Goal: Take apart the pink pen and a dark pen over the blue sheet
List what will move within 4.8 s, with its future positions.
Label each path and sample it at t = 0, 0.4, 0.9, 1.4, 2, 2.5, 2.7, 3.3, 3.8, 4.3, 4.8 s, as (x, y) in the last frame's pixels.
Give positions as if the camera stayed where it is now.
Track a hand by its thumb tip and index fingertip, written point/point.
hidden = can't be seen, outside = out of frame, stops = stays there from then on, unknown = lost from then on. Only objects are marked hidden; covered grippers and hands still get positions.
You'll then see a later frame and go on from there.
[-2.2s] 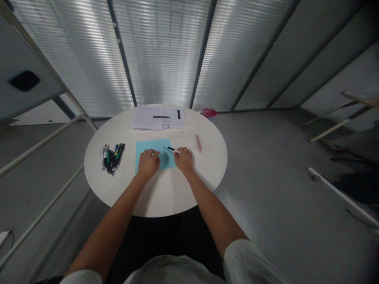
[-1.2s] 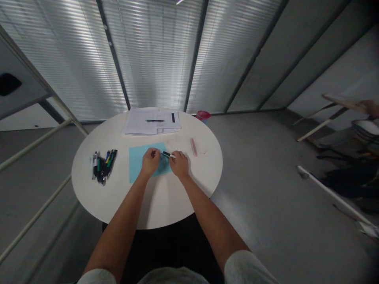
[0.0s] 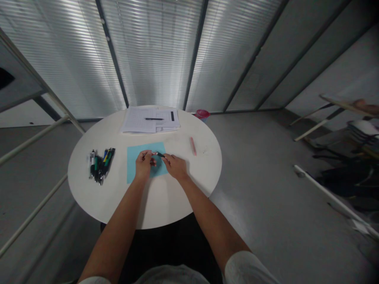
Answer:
white pen barrel with black grip: (164, 157) (164, 158) (164, 158) (174, 152) (173, 152) (168, 156) (168, 157) (167, 157) (161, 161) (164, 160) (168, 147)
thin pen refill: hidden hidden hidden (162, 156) (163, 156) (161, 154) (160, 153) (155, 153) (149, 160) (147, 158) (141, 153)
left hand: (152, 152)/(151, 152) (155, 153)/(154, 153) (156, 154)/(157, 152) (156, 158)/(157, 156) (149, 159)/(152, 163) (123, 161)/(128, 164) (126, 162)/(130, 163) (147, 161)/(150, 161) (151, 161)/(153, 164) (145, 157)/(146, 159) (141, 152)/(142, 153)
right hand: (163, 159)/(164, 155) (163, 159)/(163, 156) (163, 159)/(165, 159) (173, 154)/(171, 155) (172, 153)/(174, 153) (170, 158)/(172, 158) (170, 159)/(170, 158) (167, 159)/(167, 157) (161, 164)/(162, 161) (162, 161)/(164, 159) (168, 146)/(167, 143)

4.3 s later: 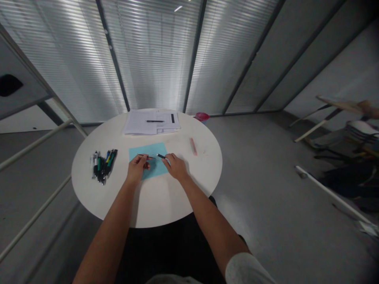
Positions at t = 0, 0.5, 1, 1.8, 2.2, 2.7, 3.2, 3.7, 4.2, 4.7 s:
white pen barrel with black grip: (165, 159) (168, 146) (161, 147) (161, 148) (161, 149) (167, 144) (170, 144) (171, 146) (171, 147) (171, 154)
thin pen refill: (149, 157) (143, 152) (139, 142) (144, 143) (148, 143) hidden hidden hidden hidden hidden
left hand: (147, 156)/(148, 158) (143, 150)/(143, 152) (140, 141)/(141, 145) (144, 141)/(144, 144) (151, 144)/(153, 146) (145, 150)/(146, 146) (143, 150)/(146, 146) stops
right hand: (163, 160)/(165, 158) (168, 145)/(167, 143) (161, 150)/(156, 144) (161, 150)/(156, 144) (160, 150)/(156, 144) (168, 145)/(166, 140) (171, 143)/(171, 139) (173, 142)/(173, 140) (169, 147)/(167, 144) (163, 154)/(163, 153)

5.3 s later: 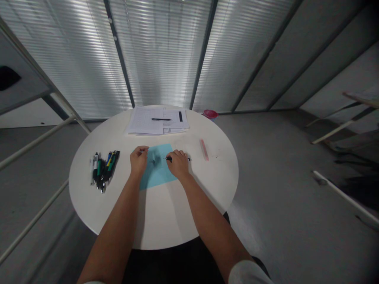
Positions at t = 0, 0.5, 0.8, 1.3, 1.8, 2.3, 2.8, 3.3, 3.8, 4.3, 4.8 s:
white pen barrel with black grip: (176, 159) (173, 151) (175, 152) (171, 157) (172, 152) (167, 153) (172, 158) stops
small pen spring: hidden (164, 147) (166, 145) (160, 151) (156, 149) (156, 150) (156, 151) (157, 152) hidden hidden hidden
left hand: (147, 152)/(149, 149) (153, 152)/(155, 150) (158, 153)/(161, 150) (161, 152)/(162, 152) (153, 147)/(155, 148) (153, 146)/(154, 146) (141, 152)/(142, 155) (155, 149)/(156, 151) (157, 149)/(158, 150) stops
right hand: (168, 159)/(167, 158) (166, 151)/(164, 150) (167, 149)/(164, 148) (163, 153)/(160, 152) (162, 153)/(165, 145) (159, 152)/(157, 149) (162, 155)/(162, 152) stops

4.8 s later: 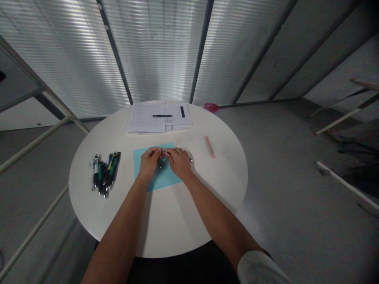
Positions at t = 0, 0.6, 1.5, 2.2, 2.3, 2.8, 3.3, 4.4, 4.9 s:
small metal pen tip: (160, 167) (160, 167) (160, 167) (160, 167) (160, 167) hidden hidden (156, 158) (158, 151)
left hand: (161, 149)/(162, 150) (163, 152)/(165, 151) (164, 152)/(164, 152) (158, 154)/(160, 151) (158, 156)/(161, 153) (161, 164)/(164, 160) (153, 161)/(151, 156) (158, 157)/(156, 156) (159, 150)/(157, 147)
right hand: (166, 153)/(164, 151) (166, 153)/(165, 150) (166, 154)/(166, 152) (170, 149)/(168, 147) (171, 149)/(169, 146) (172, 148)/(169, 146) (171, 148)/(169, 146) (168, 150)/(167, 149) (167, 151)/(166, 149)

